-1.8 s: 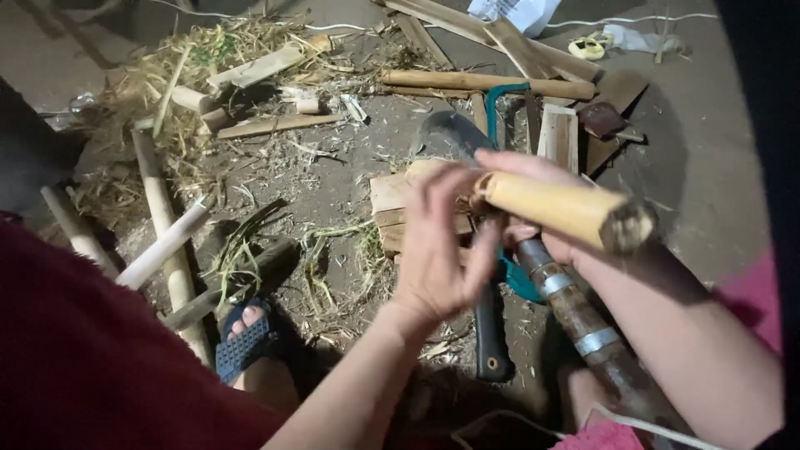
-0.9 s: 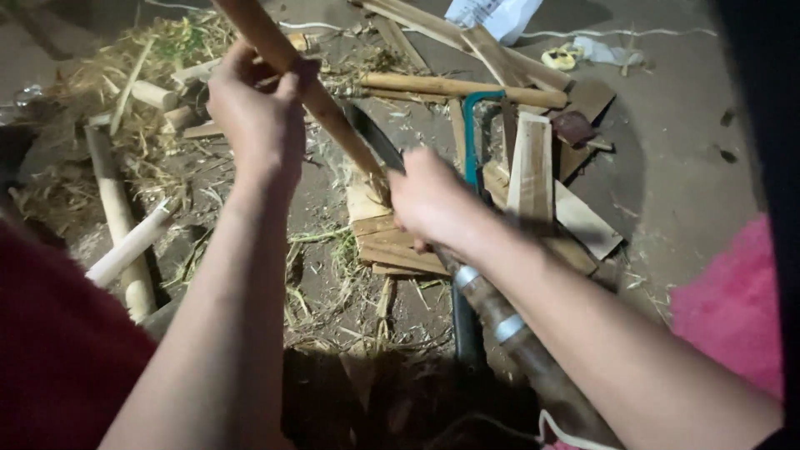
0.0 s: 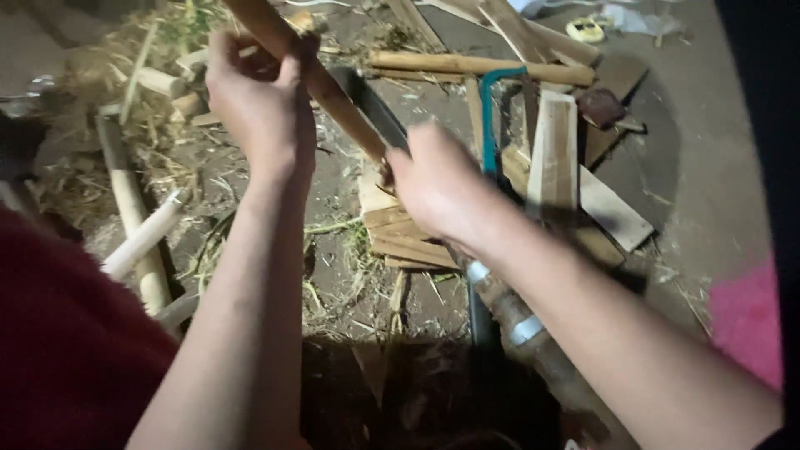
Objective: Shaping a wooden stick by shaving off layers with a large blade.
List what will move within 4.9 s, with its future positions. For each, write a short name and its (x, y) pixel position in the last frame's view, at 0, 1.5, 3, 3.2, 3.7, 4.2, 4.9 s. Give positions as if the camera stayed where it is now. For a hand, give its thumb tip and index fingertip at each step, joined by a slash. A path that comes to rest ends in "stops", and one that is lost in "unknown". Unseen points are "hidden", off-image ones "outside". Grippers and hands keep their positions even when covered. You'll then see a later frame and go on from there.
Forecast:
peeled wooden stick: (318, 82) (270, 77) (292, 66) (295, 61) (293, 46) (293, 53) (303, 30)
curved billhook with long wooden handle: (470, 265) (491, 263) (485, 274) (483, 302) (498, 305) (497, 307) (501, 295)
left hand: (306, 39)/(274, 47) (279, 66)/(252, 45) outside (268, 1)/outside outside outside outside
right hand: (394, 160)/(393, 172) (433, 200)/(432, 214) (400, 172)/(391, 175) (418, 219)/(408, 218) (430, 228)/(427, 255) (417, 201)/(418, 232) (458, 222)/(439, 225)

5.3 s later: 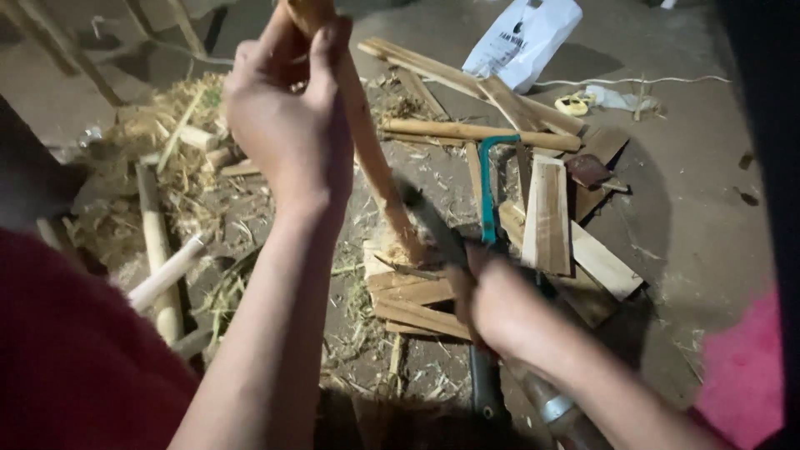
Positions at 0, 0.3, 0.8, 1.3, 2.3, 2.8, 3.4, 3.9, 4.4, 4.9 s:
peeled wooden stick: (354, 112) (342, 128) (326, 143) (316, 145) (282, 140) (301, 143) (258, 151) (286, 143) (298, 152) (298, 149)
curved billhook with long wooden handle: (512, 356) (511, 363) (483, 343) (481, 330) (467, 347) (493, 364) (506, 336) (500, 347) (507, 365) (484, 352)
left hand: (337, 24)/(337, 5) (336, 66)/(333, 50) (334, 154)/(310, 138) (333, 145)/(297, 128) (262, 103)/(262, 90) (245, 61)/(275, 62) (228, 129)/(235, 106) (268, 102)/(224, 82) (222, 88)/(221, 58) (285, 128)/(282, 109)
right hand: (462, 279)/(448, 292) (456, 293)/(454, 313) (443, 276)/(441, 271) (442, 270)/(441, 266) (426, 283)/(422, 261) (446, 296)/(439, 310) (447, 269)/(435, 281) (446, 289)/(427, 281) (459, 293)/(449, 292) (425, 286)/(422, 278)

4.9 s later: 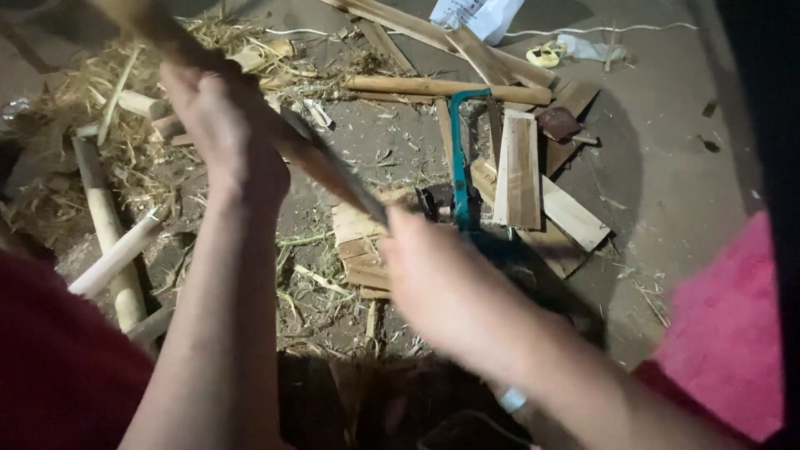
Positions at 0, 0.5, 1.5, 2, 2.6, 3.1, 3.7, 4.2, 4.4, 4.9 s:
peeled wooden stick: (240, 105) (261, 116) (253, 130) (227, 123) (262, 124) (311, 115) (302, 102) (312, 103) stops
curved billhook with long wooden handle: (450, 312) (465, 314) (458, 333) (464, 331) (469, 282) (450, 281) (436, 271) (440, 275) (435, 261) (444, 271)
left hand: (222, 80)/(216, 57) (218, 70)/(219, 45) outside/(185, 10) (182, 43)/(218, 71) (225, 26)/(239, 60) (272, 69)/(247, 64) (297, 97)/(314, 101) (317, 108)/(318, 97) (320, 100)/(315, 93) (313, 94)/(310, 82)
right hand: (387, 249)/(385, 242) (412, 266)/(405, 268) (394, 259)/(391, 279) (396, 251)/(406, 264) (415, 231)/(416, 242) (384, 205)/(387, 223) (393, 215)/(384, 234) (392, 221)/(394, 231) (396, 211)/(388, 219) (397, 219)/(389, 221)

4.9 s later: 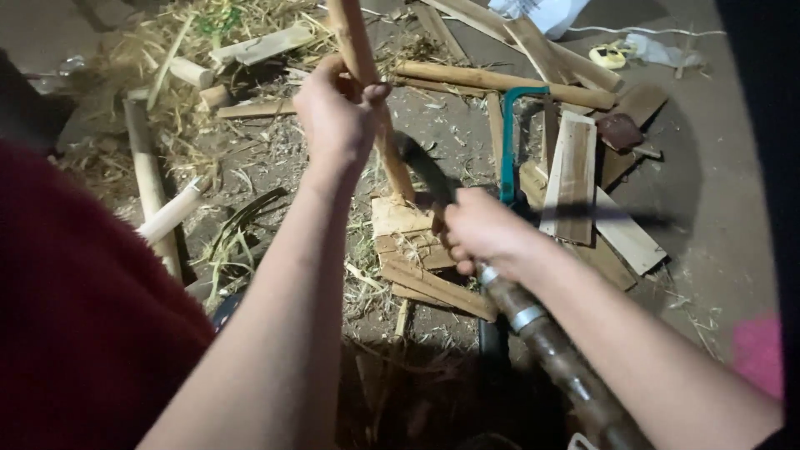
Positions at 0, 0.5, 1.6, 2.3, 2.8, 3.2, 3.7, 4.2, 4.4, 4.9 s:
peeled wooden stick: (370, 90) (369, 92) (370, 84) (379, 92) (374, 86) (332, 86) (332, 88) (341, 87) (339, 89) (354, 84)
curved billhook with long wooden handle: (490, 278) (491, 289) (506, 241) (502, 250) (489, 277) (513, 253) (488, 284) (483, 285) (488, 298) (524, 265)
left hand: (373, 79)/(370, 65) (373, 84)/(360, 79) (373, 83)/(362, 78) (382, 85)/(370, 83) (381, 90)/(362, 87) (352, 94)/(329, 85) (341, 88)/(317, 89) (344, 85)/(327, 84) (352, 93)/(332, 84) (377, 86)/(355, 69)
right hand: (446, 218)/(435, 218) (447, 226)/(445, 225) (451, 168)/(446, 187) (443, 177)/(441, 195) (442, 223)/(435, 226) (467, 171)/(456, 193) (430, 209)/(426, 229) (423, 196)/(420, 219) (436, 218)/(440, 223) (465, 181)/(458, 204)

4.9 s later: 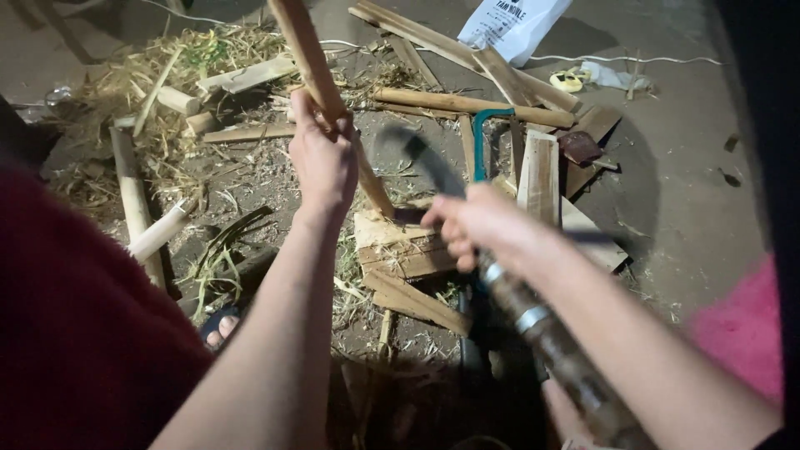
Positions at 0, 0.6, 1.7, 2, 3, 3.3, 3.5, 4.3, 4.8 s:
peeled wooden stick: (332, 112) (392, 207) (418, 197) (420, 198) (435, 198) (432, 201) stops
curved billhook with long wooden handle: (494, 273) (521, 278) (509, 283) (515, 282) (516, 283) (511, 285) stops
left hand: (354, 114)/(334, 99) (357, 176)/(352, 205) (424, 195)/(426, 232) (430, 204)/(435, 238) (378, 240)/(386, 232) (424, 195)/(414, 247) (468, 223)/(456, 257) (458, 230)/(438, 261) (445, 200)/(440, 224)
right hand: (437, 197)/(432, 218) (442, 183)/(451, 224) (433, 252)/(457, 229) (439, 245)/(455, 227) (453, 223)/(463, 228) (448, 220)/(458, 228) (460, 221)/(462, 232) stops

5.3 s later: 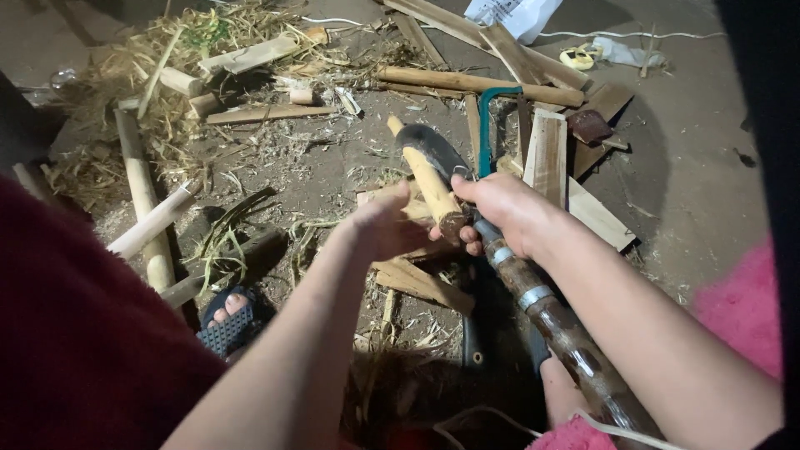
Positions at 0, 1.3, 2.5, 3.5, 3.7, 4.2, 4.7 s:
peeled wooden stick: (425, 177) (412, 178) (408, 176) (408, 185) (408, 187) (405, 182) (406, 191)
curved billhook with long wooden handle: (501, 256) (499, 255) (495, 256) (497, 262) (490, 267) (485, 275) (489, 268)
left hand: (416, 173)/(412, 199) (399, 197)/(385, 204) (407, 191)/(406, 190) (374, 192)/(370, 192) (414, 185)/(404, 179) (419, 188)/(415, 192) (346, 211)/(302, 185)
right hand: (454, 179)/(455, 203) (428, 198)/(440, 202) (424, 195)/(450, 202) (423, 228)/(446, 215) (417, 235)/(446, 212) (415, 248)/(446, 209) (424, 235)/(441, 218)

